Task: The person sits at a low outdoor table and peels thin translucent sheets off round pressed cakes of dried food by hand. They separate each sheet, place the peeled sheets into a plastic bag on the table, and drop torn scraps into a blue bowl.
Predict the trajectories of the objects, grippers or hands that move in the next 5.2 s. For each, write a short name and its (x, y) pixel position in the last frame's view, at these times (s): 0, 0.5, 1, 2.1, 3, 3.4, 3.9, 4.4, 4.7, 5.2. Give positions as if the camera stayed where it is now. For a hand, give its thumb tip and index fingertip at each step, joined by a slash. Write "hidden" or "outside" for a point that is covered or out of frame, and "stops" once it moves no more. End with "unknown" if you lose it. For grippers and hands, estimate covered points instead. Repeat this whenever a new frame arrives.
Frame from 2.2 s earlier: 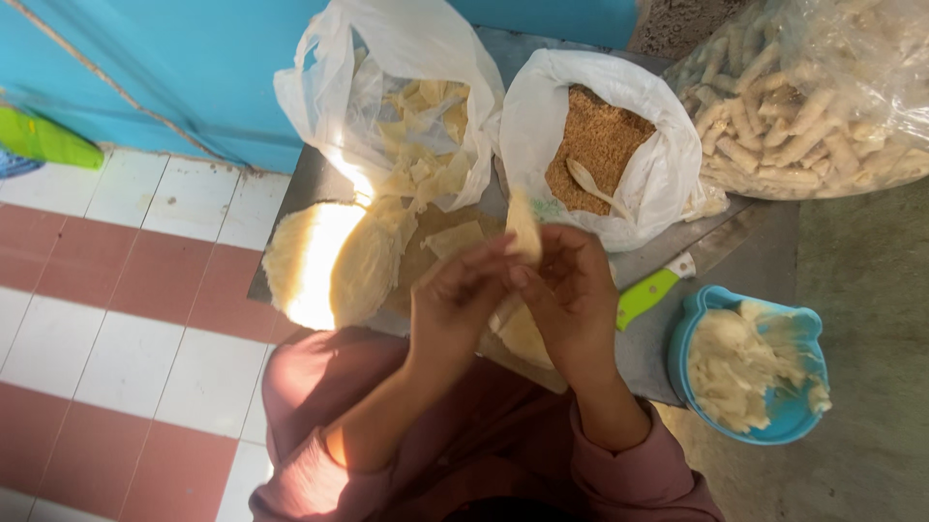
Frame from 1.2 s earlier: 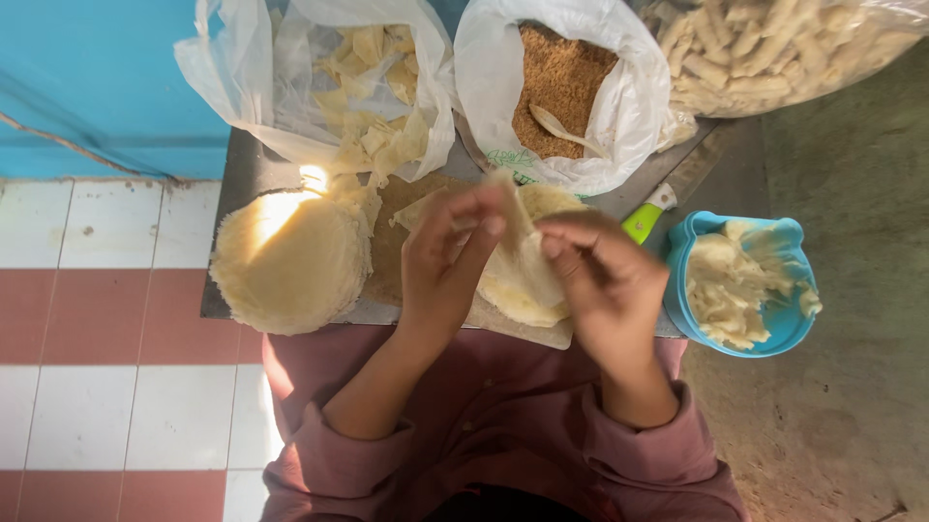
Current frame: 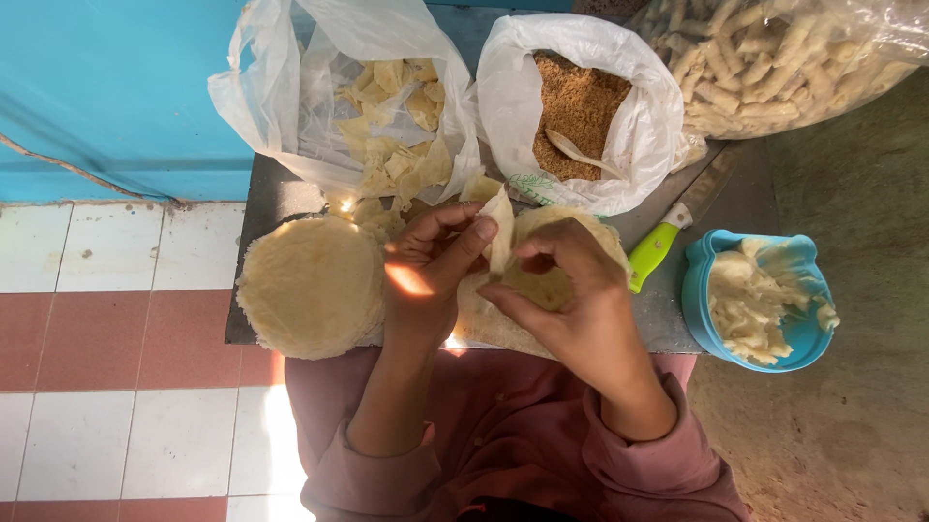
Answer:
thin translucent round sheet: (496, 229) (502, 244) (491, 224) (341, 217) (286, 236) (296, 258) (308, 279) stops
thin translucent round sheet: hidden hidden (528, 263) (602, 224) (561, 223) (561, 223) (561, 223) (545, 229) (528, 257) (466, 267)
left hand: (486, 230)/(485, 212) (493, 253)/(492, 211) (497, 242)/(497, 212) (293, 200)/(296, 174) (269, 226)/(268, 208) (287, 300)/(293, 284) (288, 318)/(281, 286) (515, 268)/(511, 187) (496, 262)/(505, 236) (445, 264)/(456, 262)
right hand: (498, 289)/(527, 253) (534, 245)/(534, 235) (532, 232)/(537, 207) (663, 197)/(661, 175) (362, 198)/(338, 195) (366, 298)/(348, 289) (455, 291)/(455, 278) (570, 234)/(568, 224) (588, 211)/(581, 208) (532, 288)/(514, 246)

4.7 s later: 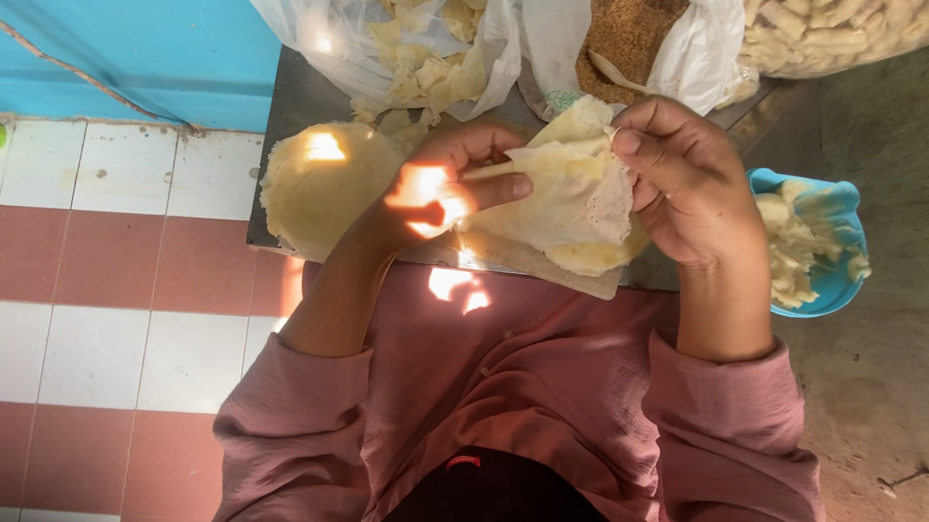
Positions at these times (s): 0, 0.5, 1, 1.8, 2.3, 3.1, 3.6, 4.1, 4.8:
thin translucent round sheet: (559, 188) (492, 195) (533, 207) (482, 190) (342, 203) (339, 183) (339, 191) stops
thick round cake of pressed sheets: (592, 244) (592, 244) (592, 244) (592, 244) (592, 244) (592, 244) (582, 178) (548, 192) (708, 189)
thin bunch of round sheets: hidden hidden hidden hidden hidden hidden hidden (513, 203) (536, 193)
left hand: (525, 190)/(535, 166) (471, 190)/(481, 189) (478, 221)/(472, 211) (429, 205)/(437, 194) (286, 186)/(299, 183) (294, 151)/(264, 133) (489, 206)/(492, 197) (505, 207)/(497, 227) (463, 188)/(485, 193)
right hand: (629, 142)/(622, 138) (558, 224)/(544, 179) (590, 180)/(604, 153) (571, 183)/(586, 161) (396, 154)/(401, 149) (402, 141)/(408, 119) (574, 196)/(579, 196) (573, 206)/(570, 197) (802, 215)/(803, 204)

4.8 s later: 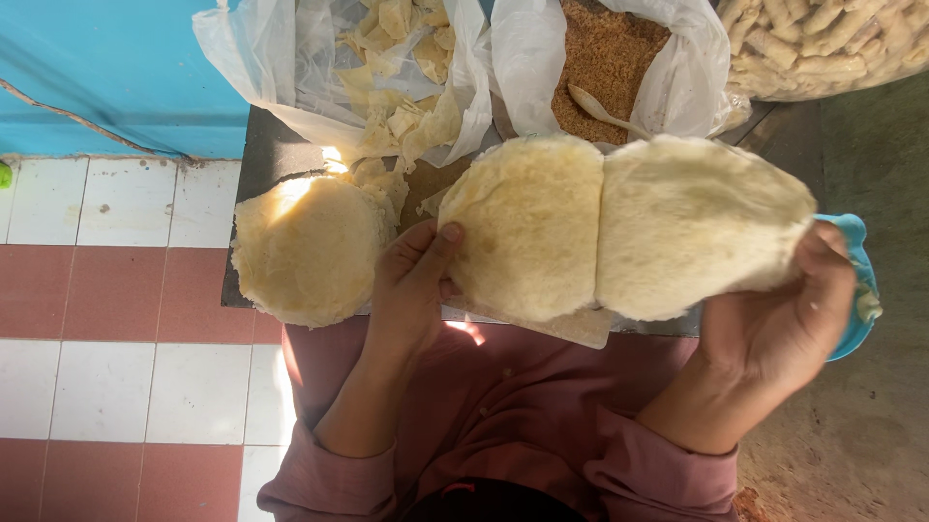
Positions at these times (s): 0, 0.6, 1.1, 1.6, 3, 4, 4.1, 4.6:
thick round cake of pressed sheets: (700, 225) (618, 218) stops
thin bunch of round sheets: (523, 228) (504, 224) (490, 226) (511, 219) (477, 225) (424, 306) (399, 328) (111, 471)
left hand: (446, 227)/(470, 228) (489, 272)/(502, 250) (503, 274)/(505, 254) (197, 473)/(202, 431) (461, 288)/(463, 276) (366, 349)/(363, 309) (323, 362)/(342, 337) outside/(30, 489)
right hand: (804, 251)/(804, 238) (532, 285)/(542, 258) (539, 272)/(536, 253) (568, 232)/(569, 231) (496, 273)/(498, 254) (506, 276)/(495, 263) (498, 289)/(482, 273) (549, 203)/(529, 197)

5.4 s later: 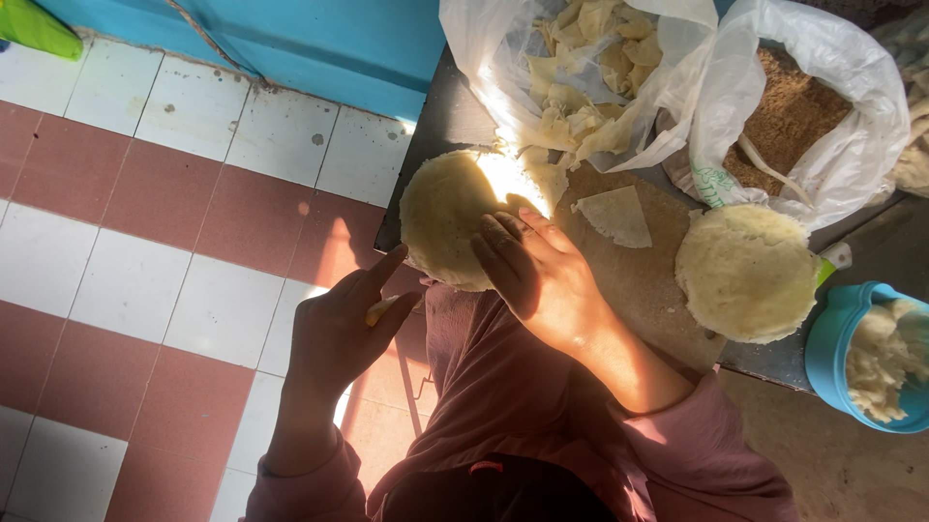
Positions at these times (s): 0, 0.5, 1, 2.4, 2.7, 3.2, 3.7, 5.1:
thin bunch of round sheets: (377, 312) (434, 345) (496, 382) (615, 298) (620, 298) (626, 297) (627, 298) (752, 327)
left hand: (416, 297)/(400, 240) (429, 297)/(421, 241) (482, 350)/(490, 323) (549, 337)/(557, 328) (557, 346)/(561, 333) (556, 335)/(560, 319) (560, 328)/(571, 325) (488, 247)/(482, 227)
right hand: (500, 263)/(475, 236) (525, 265)/(508, 248) (541, 344)/(537, 321) (581, 356)/(588, 342) (586, 348)/(591, 334) (592, 335)/(589, 332) (614, 327)/(608, 322) (843, 360)/(851, 315)

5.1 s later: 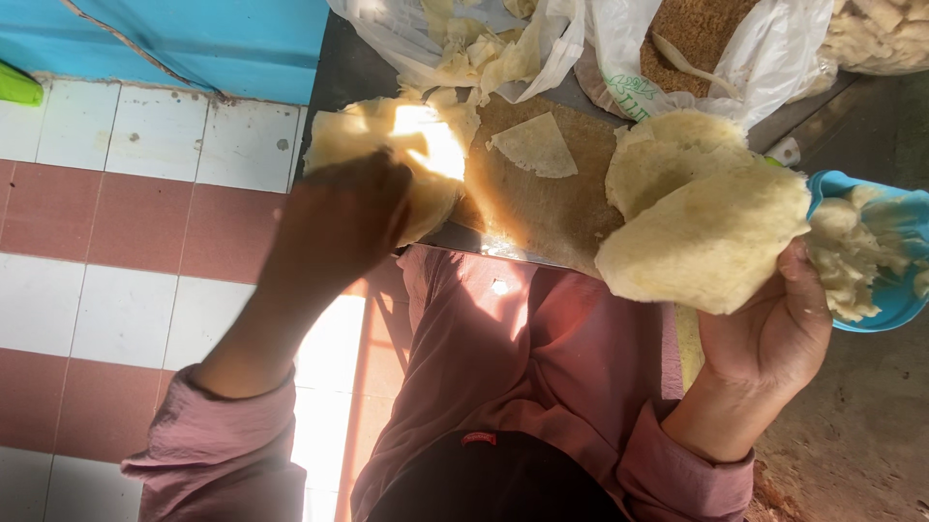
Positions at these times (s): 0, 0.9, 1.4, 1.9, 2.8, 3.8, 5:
thin bunch of round sheets: (707, 239) (536, 227) (537, 234) (546, 233) (538, 261) (234, 293) (418, 256)
thin translucent round sheet: hidden hidden hidden hidden hidden (615, 249) (383, 171)
left hand: (413, 198)/(401, 177) (465, 274)/(528, 265) (491, 280)/(529, 260) (481, 270)/(498, 254) (510, 285)/(517, 260) (159, 305)/(185, 263) (457, 338)/(422, 274)
right hand: (800, 254)/(807, 207) (527, 317)/(508, 298) (504, 304)/(514, 288) (547, 278)/(546, 266) (519, 285)/(518, 276) (672, 246)/(648, 199) (435, 320)/(440, 267)

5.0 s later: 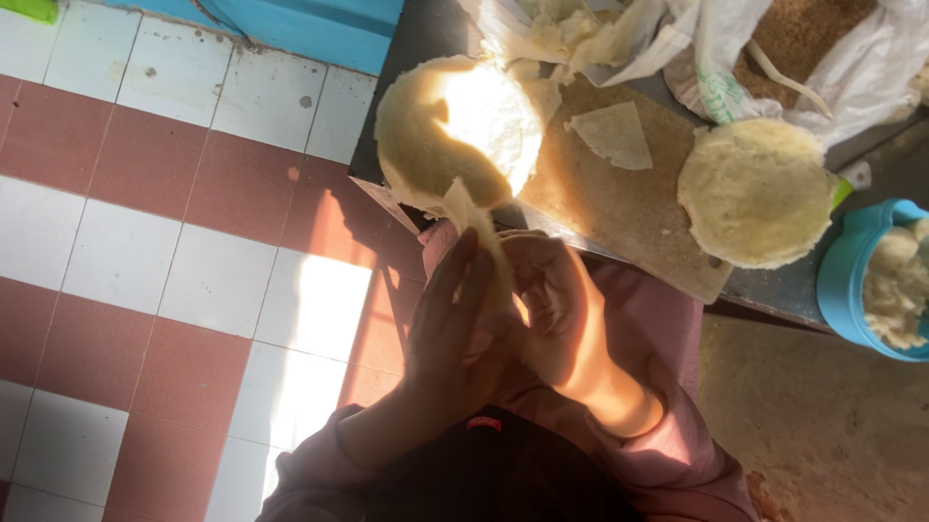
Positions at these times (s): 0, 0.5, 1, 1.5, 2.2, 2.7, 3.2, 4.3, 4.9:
thin bunch of round sheets: (479, 239) (584, 340) (569, 324) (615, 322) (605, 256) (608, 250) (595, 271) (596, 281) (570, 294)
left hand: (503, 326)/(479, 258) (538, 302)/(565, 281) (533, 308)/(548, 294) (565, 316)/(575, 260) (559, 336)/(559, 273) (553, 299)/(568, 250) (564, 289)/(563, 260) (567, 304)/(567, 287) (530, 278)/(531, 264)
right hand: (491, 307)/(504, 254) (658, 308)/(647, 291) (623, 317)/(608, 308) (638, 304)/(639, 285) (573, 315)/(585, 303) (584, 307)/(585, 295) (594, 294)/(594, 280) (583, 305)/(610, 284) (596, 290)/(605, 278)

